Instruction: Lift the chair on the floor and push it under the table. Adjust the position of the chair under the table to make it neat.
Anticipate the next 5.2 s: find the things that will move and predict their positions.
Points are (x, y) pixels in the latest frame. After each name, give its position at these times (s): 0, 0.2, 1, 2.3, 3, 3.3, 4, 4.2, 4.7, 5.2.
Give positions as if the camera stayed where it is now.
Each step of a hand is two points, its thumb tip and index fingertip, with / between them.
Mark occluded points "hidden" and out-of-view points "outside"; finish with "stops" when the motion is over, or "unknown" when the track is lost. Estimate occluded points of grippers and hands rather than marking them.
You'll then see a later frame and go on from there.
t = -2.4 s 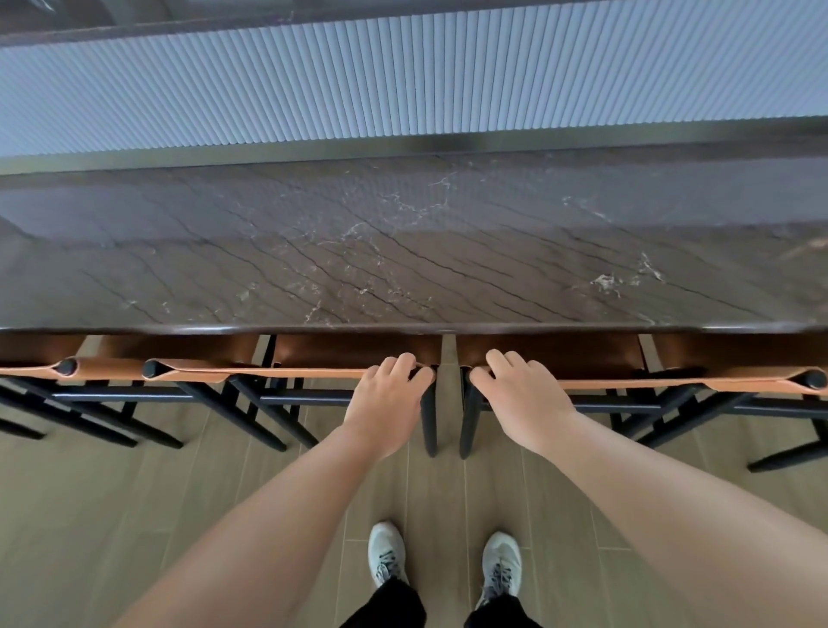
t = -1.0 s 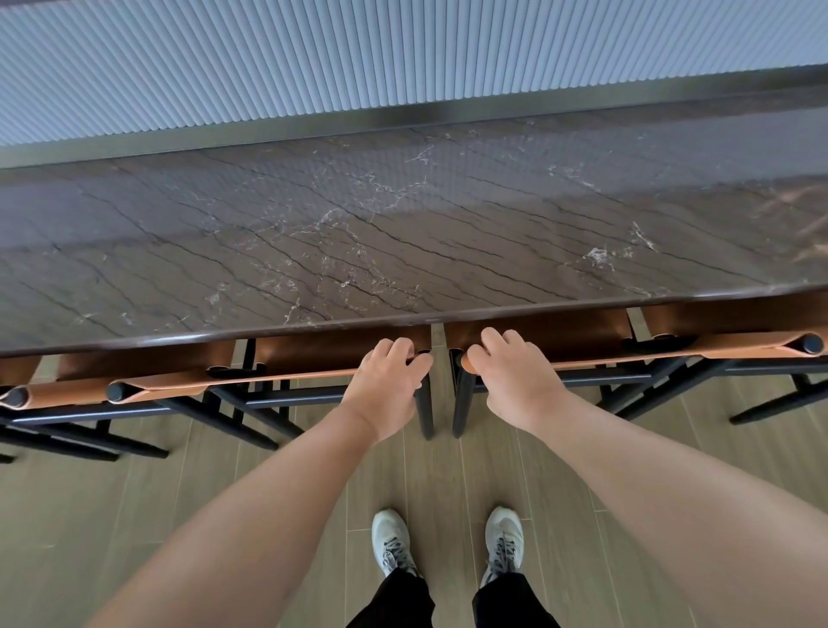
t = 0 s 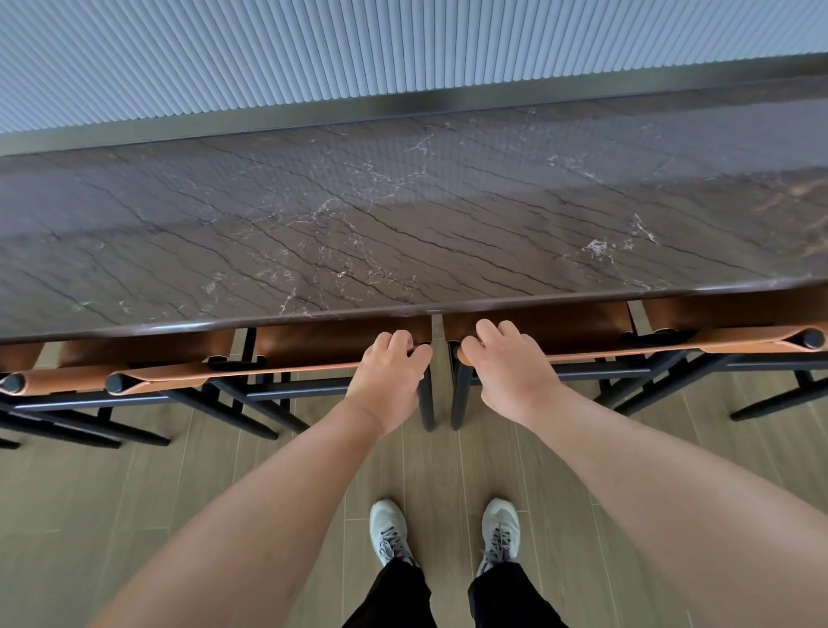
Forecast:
tan leather chair with black frame: (278, 366) (282, 372) (277, 380) (230, 395) (234, 382) (223, 386) (223, 377) stops
tan leather chair with black frame: (608, 350) (607, 349) (599, 352) (507, 338) stops
tan leather chair with black frame: (97, 378) (97, 378) (97, 378) outside outside outside outside outside outside outside
left hand: (407, 377)/(419, 356) (417, 376)/(429, 355) (412, 381)/(418, 354) outside (15, 402)/(26, 379) outside/(16, 384) (17, 394)/(27, 377) (18, 396)/(28, 379) (26, 397)/(34, 382) (28, 398)/(34, 381)
right hand: (494, 378)/(478, 355) (493, 383)/(478, 357) (465, 375)/(459, 351) (89, 423)/(71, 394) (122, 401)/(110, 393) (131, 404)/(115, 399) (120, 392)/(106, 385) stops

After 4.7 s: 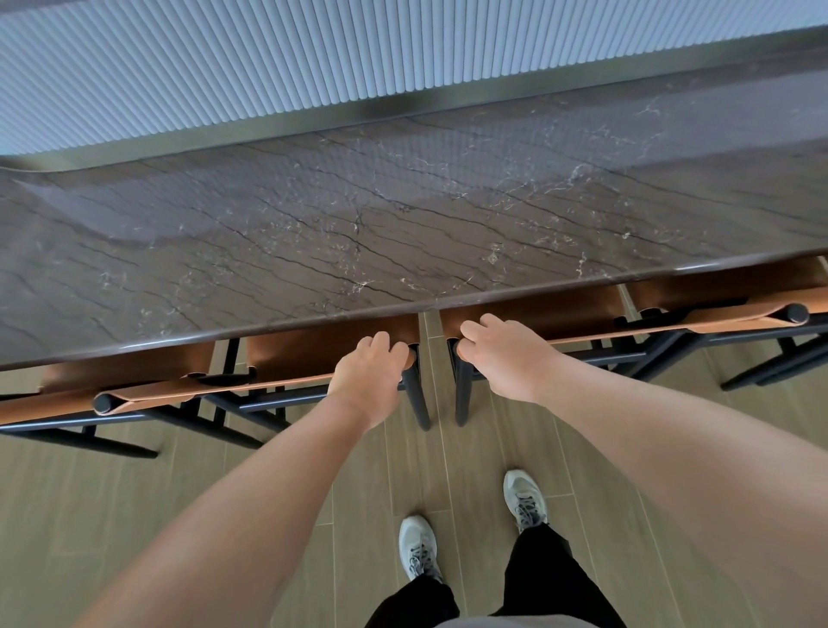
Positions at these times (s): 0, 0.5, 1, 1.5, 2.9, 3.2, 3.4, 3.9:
tan leather chair with black frame: (611, 331) (606, 332) (611, 335) (472, 356) stops
left hand: (393, 371)/(397, 355) (393, 372)/(398, 354) (401, 370)/(397, 341) (308, 366)/(307, 349) outside outside outside outside
right hand: (498, 361)/(481, 358) (495, 360)/(479, 356) (446, 366)/(442, 337) (379, 347)/(386, 329) outside outside outside outside

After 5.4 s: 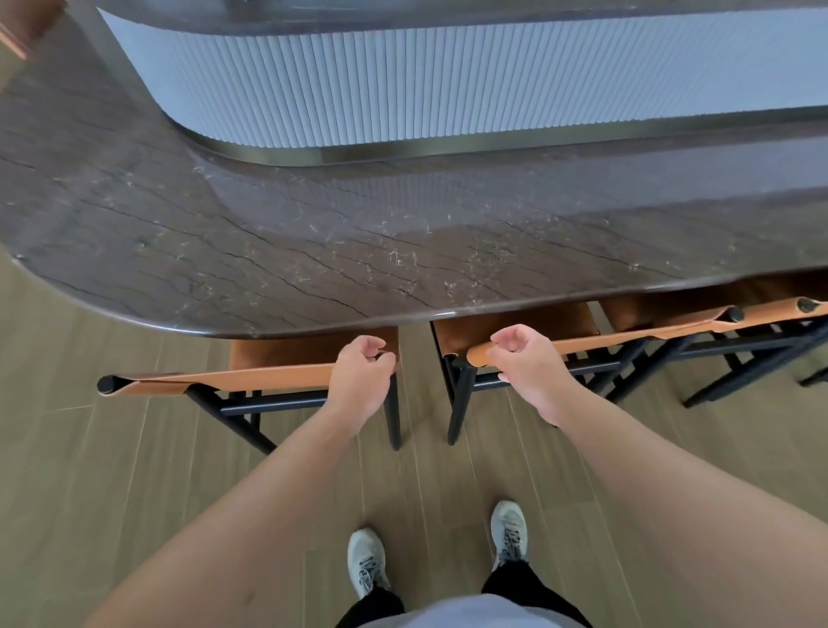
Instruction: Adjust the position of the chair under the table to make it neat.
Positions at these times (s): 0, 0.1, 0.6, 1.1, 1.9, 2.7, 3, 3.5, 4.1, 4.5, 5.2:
tan leather chair with black frame: (265, 379) (265, 379) (264, 381) (262, 384) (263, 387) (267, 395) (265, 396) (288, 385) stops
left hand: (389, 350)/(386, 341) (394, 353)/(388, 339) (379, 371)/(385, 354) (383, 371)/(386, 353) (384, 369)/(385, 356) (405, 362)/(405, 349) (408, 363)/(406, 346) (447, 297)/(446, 292) (310, 322)/(321, 310) outside outside
right hand: (489, 349)/(490, 337) (493, 349)/(494, 336) (507, 359)/(494, 342) (509, 356)/(486, 339) (518, 366)/(502, 350) (506, 360)/(494, 346) (503, 355)/(488, 342) (476, 318)/(468, 311) (404, 288)/(388, 289) (157, 350)/(131, 349) outside

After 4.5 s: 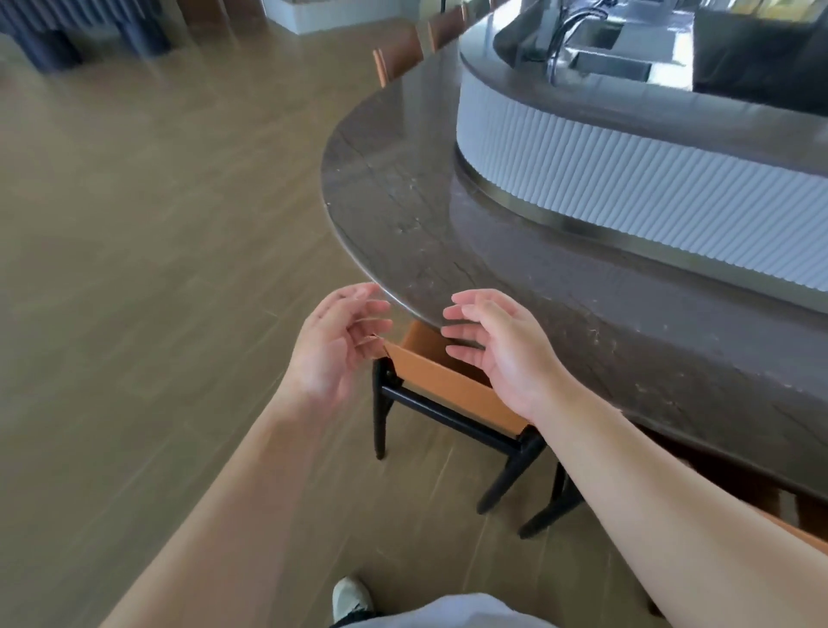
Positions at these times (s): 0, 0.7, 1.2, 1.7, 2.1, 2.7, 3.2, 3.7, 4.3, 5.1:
left hand: (367, 296)/(381, 290) (32, 191)/(49, 186) (22, 108)/(36, 103) (26, 52)/(40, 49) outside outside outside outside outside outside
right hand: (467, 309)/(452, 300) (168, 207)/(148, 201) (130, 120)/(113, 111) (102, 61)/(89, 54) (48, 28)/(36, 21) outside outside outside outside outside

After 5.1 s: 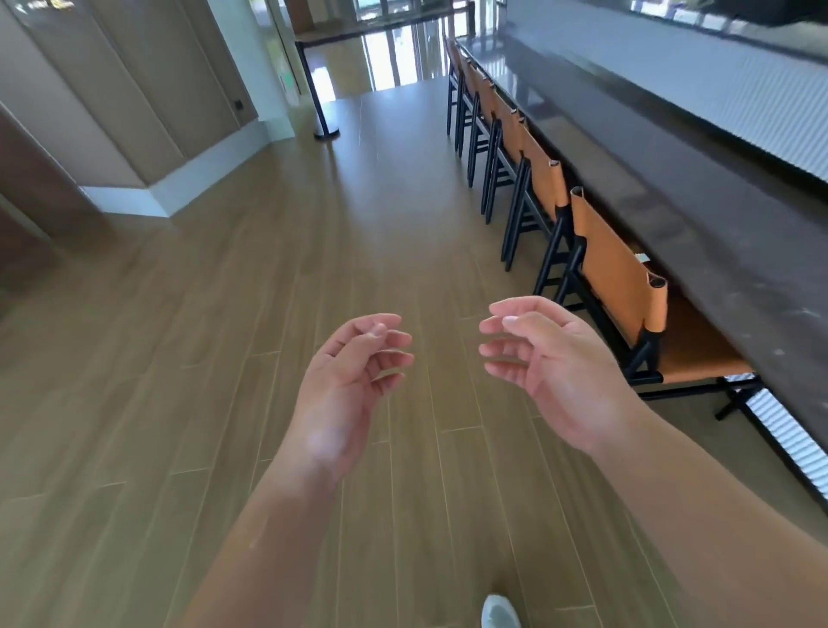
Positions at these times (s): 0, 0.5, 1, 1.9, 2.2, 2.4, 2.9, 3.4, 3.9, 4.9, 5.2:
tan leather chair with black frame: (627, 304) (627, 304) (627, 304) (627, 304) (627, 304) (627, 304) (627, 304) (624, 307) (624, 322) (623, 339) (624, 345)
tan leather chair with black frame: (543, 194) (543, 194) (543, 194) (543, 194) (543, 194) (543, 194) (543, 194) (540, 175) (539, 172) (542, 165) (542, 162)
left hand: (384, 333)/(401, 326) (436, 198)/(445, 199) (438, 114)/(447, 115) (539, 94)/(546, 94) (563, 100)/(571, 98) (570, 99)/(578, 99) (568, 118)/(572, 119) (554, 168)/(565, 167) (536, 166)/(556, 168) (553, 168)/(563, 169) (552, 169)/(563, 169)
right hand: (505, 324)/(491, 313) (513, 217)/(502, 208) (500, 132)/(492, 127) (564, 113)/(559, 109) (585, 121)/(580, 116) (585, 123)/(583, 119) (582, 136)/(583, 131) (571, 184)/(580, 184) (575, 195)/(579, 186) stops

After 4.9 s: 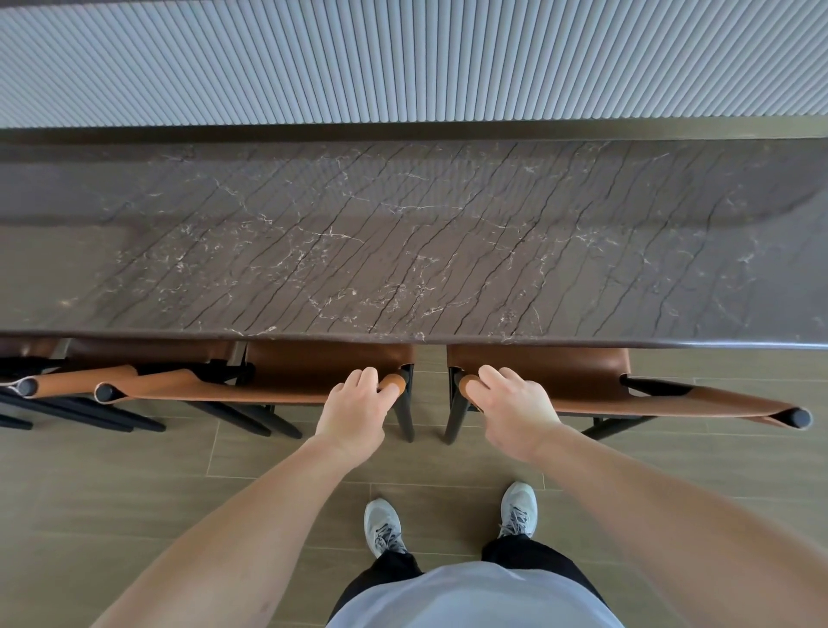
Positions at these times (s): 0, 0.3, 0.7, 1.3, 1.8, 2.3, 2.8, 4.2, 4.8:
tan leather chair with black frame: (602, 399) (602, 399) (602, 396) (574, 370) stops
tan leather chair with black frame: (265, 388) (264, 389) (268, 390) (235, 413) (235, 413) (235, 413) (235, 413) (235, 413) (245, 401)
left hand: (369, 411)/(386, 394) (371, 413)/(388, 395) (395, 401)/(398, 376) (362, 371)/(373, 361) (255, 412)/(276, 398) (61, 541)/(93, 512) outside outside outside
right hand: (494, 415)/(473, 397) (494, 415)/(476, 397) (479, 407)/(473, 392) (415, 392)/(415, 387) (339, 414)/(334, 404) (253, 438)/(237, 437) (141, 493)/(121, 492) (7, 439)/outside (51, 416)/(41, 408)

